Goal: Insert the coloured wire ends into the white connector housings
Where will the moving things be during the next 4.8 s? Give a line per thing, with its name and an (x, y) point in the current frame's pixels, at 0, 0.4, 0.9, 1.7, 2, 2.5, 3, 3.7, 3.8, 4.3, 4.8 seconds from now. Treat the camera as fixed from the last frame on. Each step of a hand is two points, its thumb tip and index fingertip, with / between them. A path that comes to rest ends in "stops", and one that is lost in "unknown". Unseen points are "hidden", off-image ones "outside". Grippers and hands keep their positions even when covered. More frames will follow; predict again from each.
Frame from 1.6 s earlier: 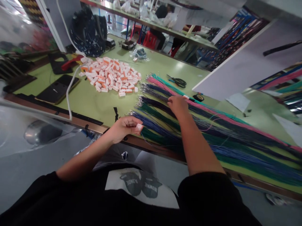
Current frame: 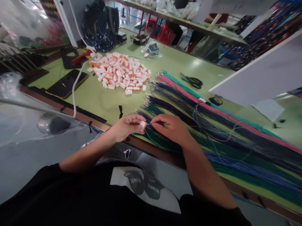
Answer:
white connector housing with wires: (143, 126) (142, 124) (142, 124) (143, 126) (143, 127) (144, 127) (144, 127) (150, 120) (151, 116) stops
thin dark grey wire: hidden hidden hidden hidden hidden (187, 101) (180, 99) (160, 113) (160, 111) (160, 116) (160, 117)
left hand: (146, 128)/(144, 122) (146, 127)/(144, 122) (147, 126)/(144, 121) (149, 127)/(144, 124) (149, 130)/(145, 125) (149, 130)/(145, 125) (148, 130)/(145, 125) (152, 124)/(153, 118) (153, 120)/(152, 114) stops
right hand: (153, 123)/(150, 125) (153, 125)/(153, 128) (153, 126)/(153, 129) (149, 127)/(148, 130) (156, 120)/(155, 123) (188, 103)/(183, 102) (181, 99)/(180, 99) (161, 113)/(159, 115) (162, 112)/(159, 114) (164, 117)/(162, 121) (163, 117)/(162, 121)

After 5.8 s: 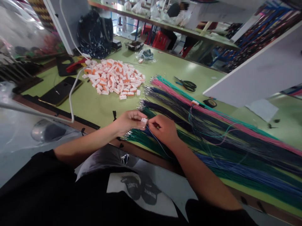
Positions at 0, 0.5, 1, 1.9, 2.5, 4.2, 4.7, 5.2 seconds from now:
white connector housing with wires: (144, 122) (152, 116) (150, 112) (152, 114) (153, 116) stops
white connector housing with looped wires: (194, 103) (194, 103) (194, 103) (194, 103) (194, 103) (203, 96) (217, 109) (235, 125)
thin pink wire: hidden (180, 92) (174, 98) (159, 114) (157, 115) (179, 116) stops
left hand: (147, 126)/(146, 119) (152, 119)/(153, 113) (152, 116)/(152, 110) (153, 117)/(153, 111) (154, 118)/(154, 113) (156, 118)/(154, 114) stops
right hand: (150, 122)/(149, 127) (180, 94)/(178, 95) unknown

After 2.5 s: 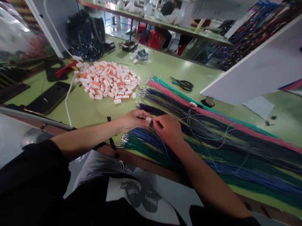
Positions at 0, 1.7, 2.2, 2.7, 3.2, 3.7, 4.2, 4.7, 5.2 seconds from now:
white connector housing with looped wires: (193, 105) (199, 99) (218, 114) (239, 131) stops
thin pink wire: (154, 120) (176, 121) (178, 121) (177, 120) (177, 121) (177, 121) (176, 121) hidden hidden
thin teal wire: hidden hidden hidden hidden (196, 98) (189, 93) (222, 81) (163, 111) (155, 119)
right hand: (155, 120)/(152, 124) (193, 104)/(195, 105) unknown

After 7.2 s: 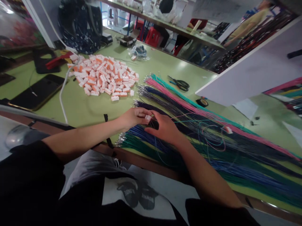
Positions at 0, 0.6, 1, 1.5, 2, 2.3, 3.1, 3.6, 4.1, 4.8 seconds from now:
white connector housing with wires: (148, 119) (170, 103) (176, 97) (191, 112) (192, 109) (187, 110) (182, 109) (188, 110) (194, 112) (196, 112)
black tape roll: (202, 102) (202, 102) (202, 102) (202, 102) (202, 102) (197, 101) (199, 105) (179, 122) (182, 123) (181, 124)
left hand: (150, 121)/(151, 115) (171, 104)/(173, 96) (181, 112)/(177, 120) (184, 123)/(181, 128) (183, 122)/(184, 123) (179, 123)/(179, 123) (177, 122)/(178, 121) (180, 123)/(180, 122) (182, 126)/(182, 126) (185, 121)/(183, 123)
right hand: (146, 125)/(147, 111) (168, 118)/(167, 128) (170, 115)/(167, 121) (192, 109)/(185, 105) (190, 105)/(187, 107) (197, 99)/(192, 103) (209, 103)/(205, 109) (187, 125)/(183, 126) (186, 124)/(183, 126) (185, 123)/(180, 117)

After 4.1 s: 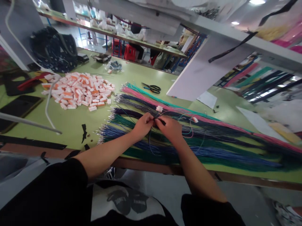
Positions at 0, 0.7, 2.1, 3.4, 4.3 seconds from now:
white connector housing with wires: (159, 109) (160, 108) (167, 114) (160, 111) (206, 126)
black tape roll: (159, 121) (158, 122) (163, 127) (170, 109) (223, 119)
left hand: (153, 122)/(152, 121) (153, 117)/(152, 119) (159, 123)/(159, 122) (154, 118)/(153, 118) (157, 135)/(156, 129)
right hand: (156, 120)/(156, 122) (155, 119)/(151, 115) (159, 117)/(159, 116) (157, 110)/(162, 109) (214, 117)/(213, 115)

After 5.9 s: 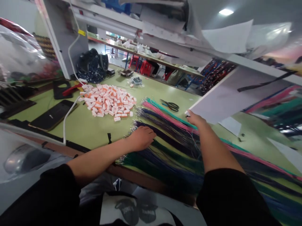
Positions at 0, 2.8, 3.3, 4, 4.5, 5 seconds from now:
black tape roll: (188, 114) (179, 122) stops
left hand: (153, 139)/(154, 137) (125, 116)/(125, 113) unknown

